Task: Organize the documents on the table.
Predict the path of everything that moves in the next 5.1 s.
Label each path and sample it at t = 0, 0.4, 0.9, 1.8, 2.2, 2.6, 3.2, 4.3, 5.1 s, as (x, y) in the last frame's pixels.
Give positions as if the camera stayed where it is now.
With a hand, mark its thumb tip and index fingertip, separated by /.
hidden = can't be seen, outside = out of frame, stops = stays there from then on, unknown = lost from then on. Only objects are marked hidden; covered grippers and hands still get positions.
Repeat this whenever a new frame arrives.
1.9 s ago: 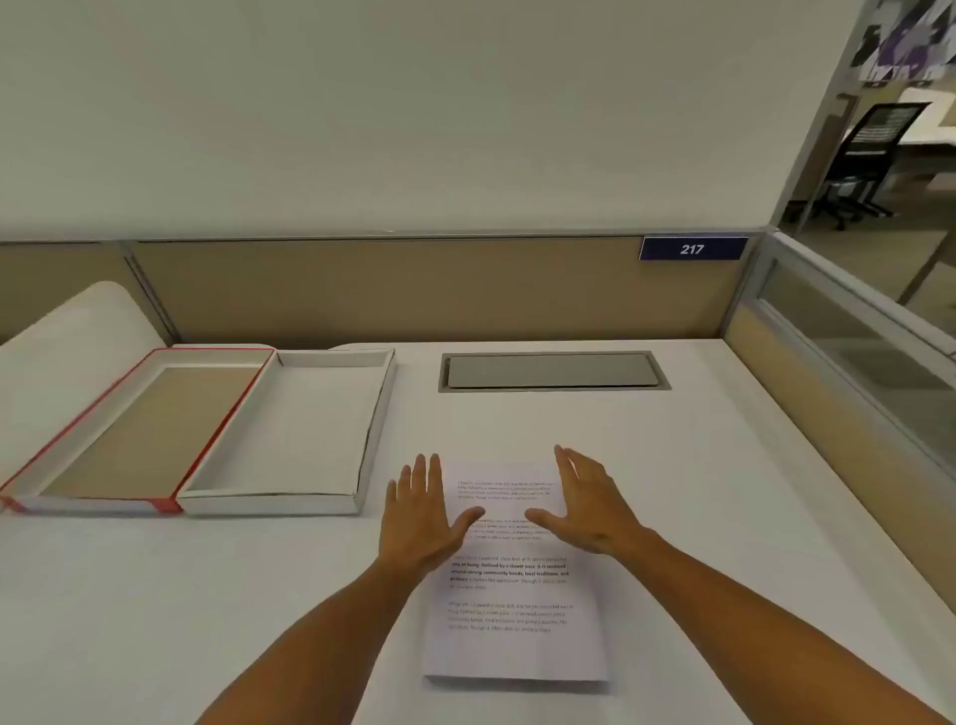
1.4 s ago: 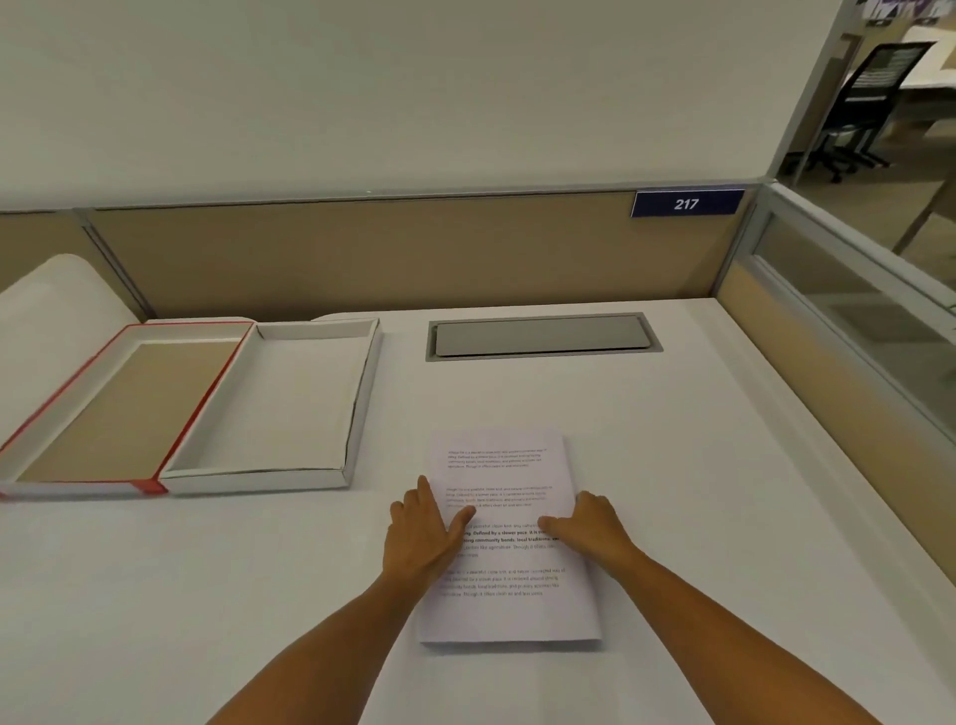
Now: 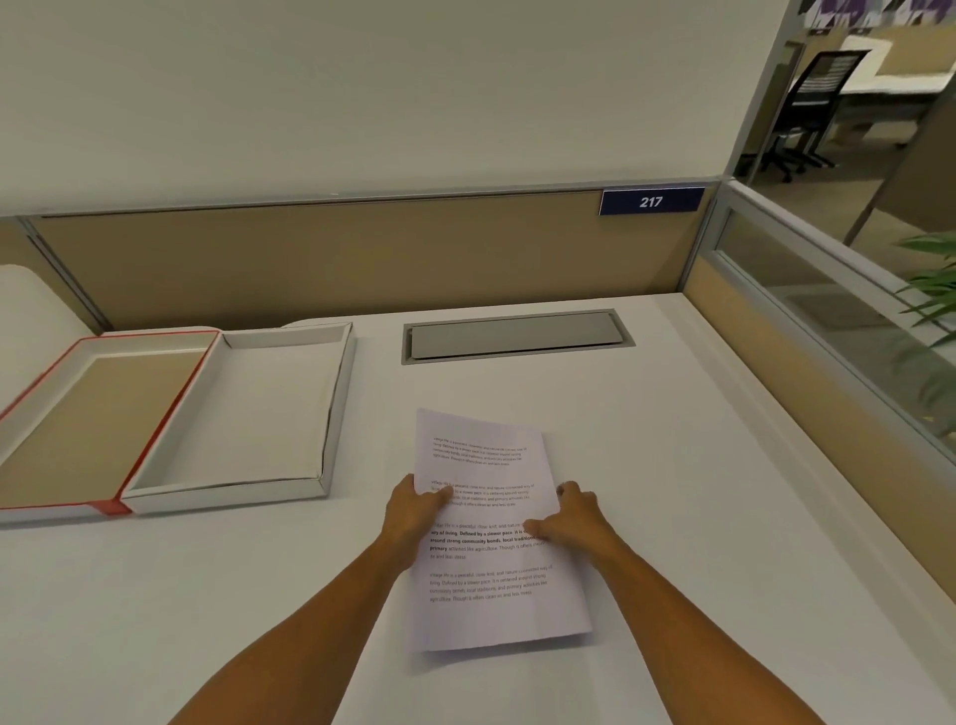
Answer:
stack of printed documents: (493, 523) (498, 511) (496, 463) (490, 515) (489, 521) (489, 522) (485, 470) (489, 480) (485, 473)
left hand: (451, 489)/(442, 480) (458, 478)/(445, 453) (445, 459)/(426, 429) (442, 474)/(426, 472) (437, 492)/(410, 498) (442, 492)/(426, 489) (442, 452)/(424, 424) (436, 467)/(416, 432) (401, 413)/(410, 410)
right hand: (519, 524)/(559, 491) (542, 475)/(553, 453) (535, 452)/(536, 436) (505, 461)/(517, 461) (502, 470)/(530, 468) (509, 476)/(524, 475) (528, 452)/(539, 426) (534, 466)/(534, 445) (541, 473)/(544, 437)

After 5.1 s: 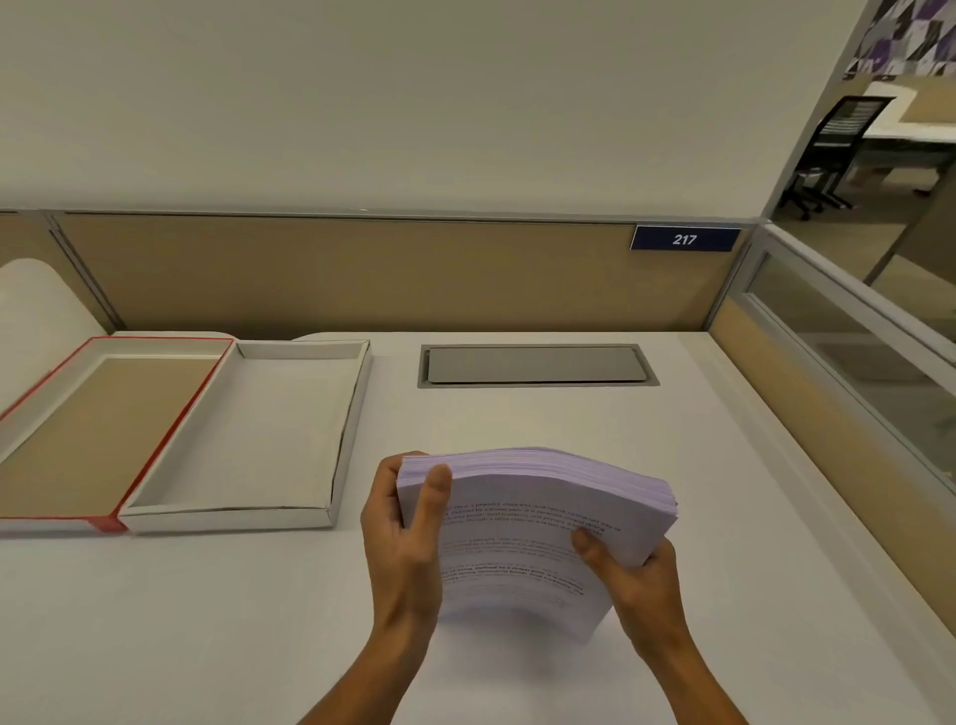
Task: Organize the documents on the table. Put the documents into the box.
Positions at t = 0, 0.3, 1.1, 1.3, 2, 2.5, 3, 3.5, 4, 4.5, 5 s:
stack of printed documents: (521, 543) (525, 544) (526, 546) (528, 536) (519, 534) (421, 535) (253, 427) (234, 390) (245, 402) (246, 408) (245, 410)
left hand: (436, 473)/(440, 461) (446, 466)/(449, 472) (445, 530)/(437, 493) (443, 520)/(435, 483) (440, 526)/(445, 519) (359, 502)/(367, 511) (221, 413)/(222, 429) (217, 386)/(212, 400) (224, 402)/(217, 417) (228, 410)/(222, 423) (235, 409)/(220, 422)
right hand: (575, 537)/(580, 498) (576, 536)/(578, 502) (566, 542)/(571, 509) (568, 531)/(572, 500) (576, 527)/(580, 520) (500, 493)/(493, 500) (354, 409)/(345, 419) (318, 389)/(306, 394) (318, 405)/(312, 407) (319, 408)/(306, 412) (307, 400)/(348, 399)

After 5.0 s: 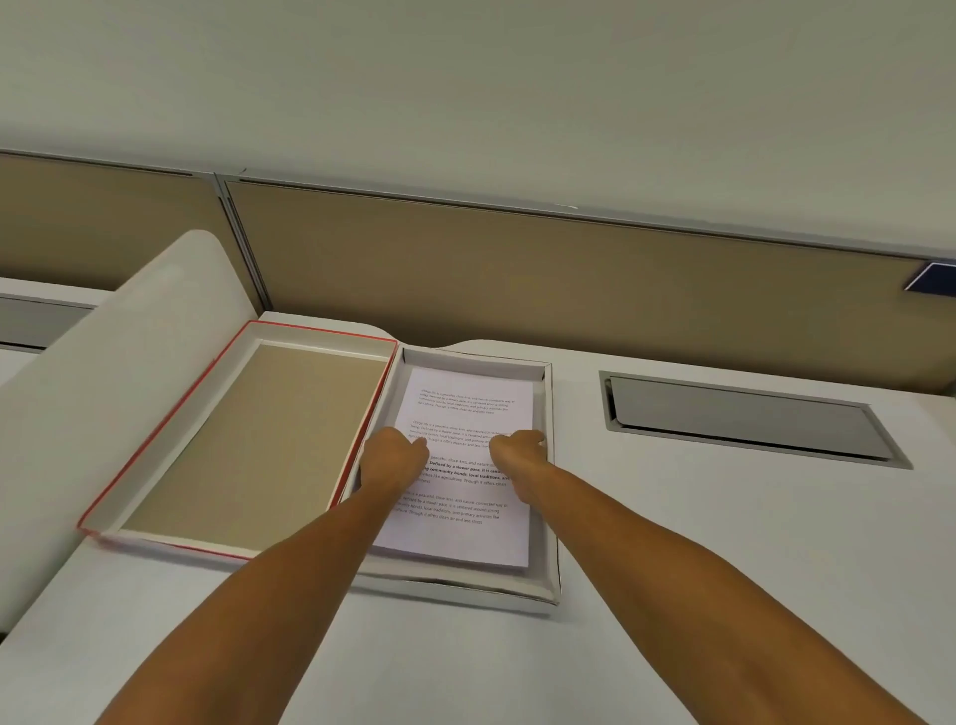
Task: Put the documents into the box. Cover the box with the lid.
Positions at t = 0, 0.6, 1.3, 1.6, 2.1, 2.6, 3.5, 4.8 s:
red-edged box lid: (254, 438) (254, 438) (254, 438) (254, 438) (254, 438) (254, 438) (264, 446) (407, 417)
left hand: (419, 439)/(409, 457) (419, 446)/(404, 457) (445, 556)/(456, 458) (440, 549)/(447, 456) (434, 549)/(442, 461) (396, 476)/(388, 444) (227, 555)/(193, 566) (348, 519)/(325, 487)
right hand: (503, 442)/(538, 440) (500, 440)/(541, 435) (472, 389)/(484, 372) (458, 393)/(482, 369) (457, 396)/(485, 370) (456, 384)/(475, 368) (317, 473)/(323, 439) (450, 420)/(462, 409)

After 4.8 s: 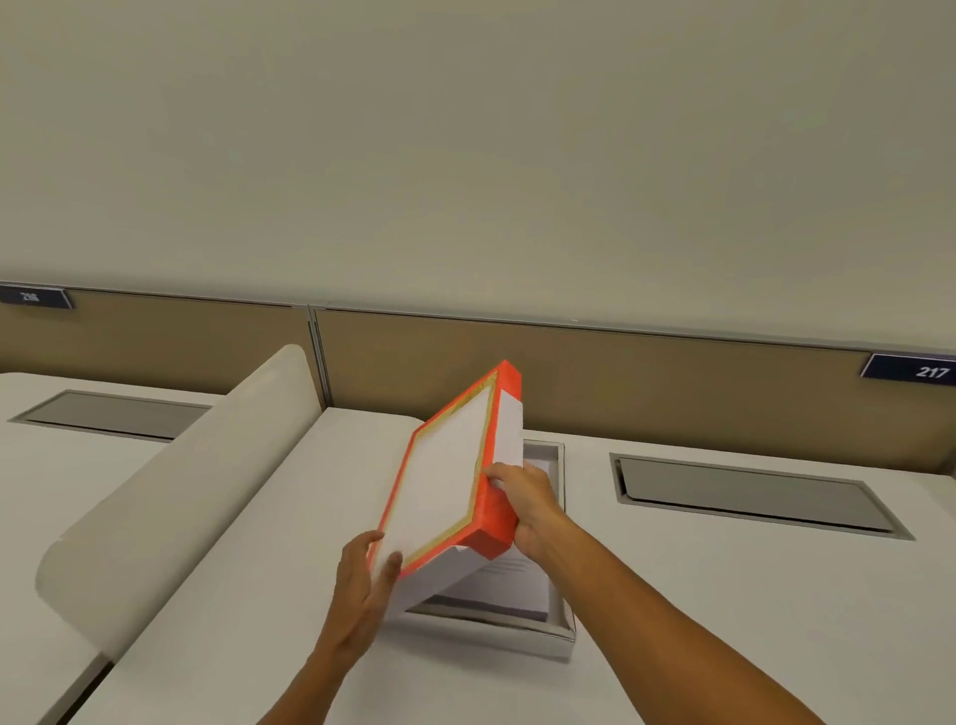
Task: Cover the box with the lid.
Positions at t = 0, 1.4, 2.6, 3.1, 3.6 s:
red-edged box lid: (447, 481) (485, 518) (490, 528) stops
left hand: (404, 550)/(385, 529) (413, 544)/(396, 528) (472, 507)/(456, 477) (469, 513)/(454, 479) (475, 513)/(452, 481)
right hand: (482, 469)/(492, 464) (556, 538)/(564, 546) (512, 513)/(538, 481) stops

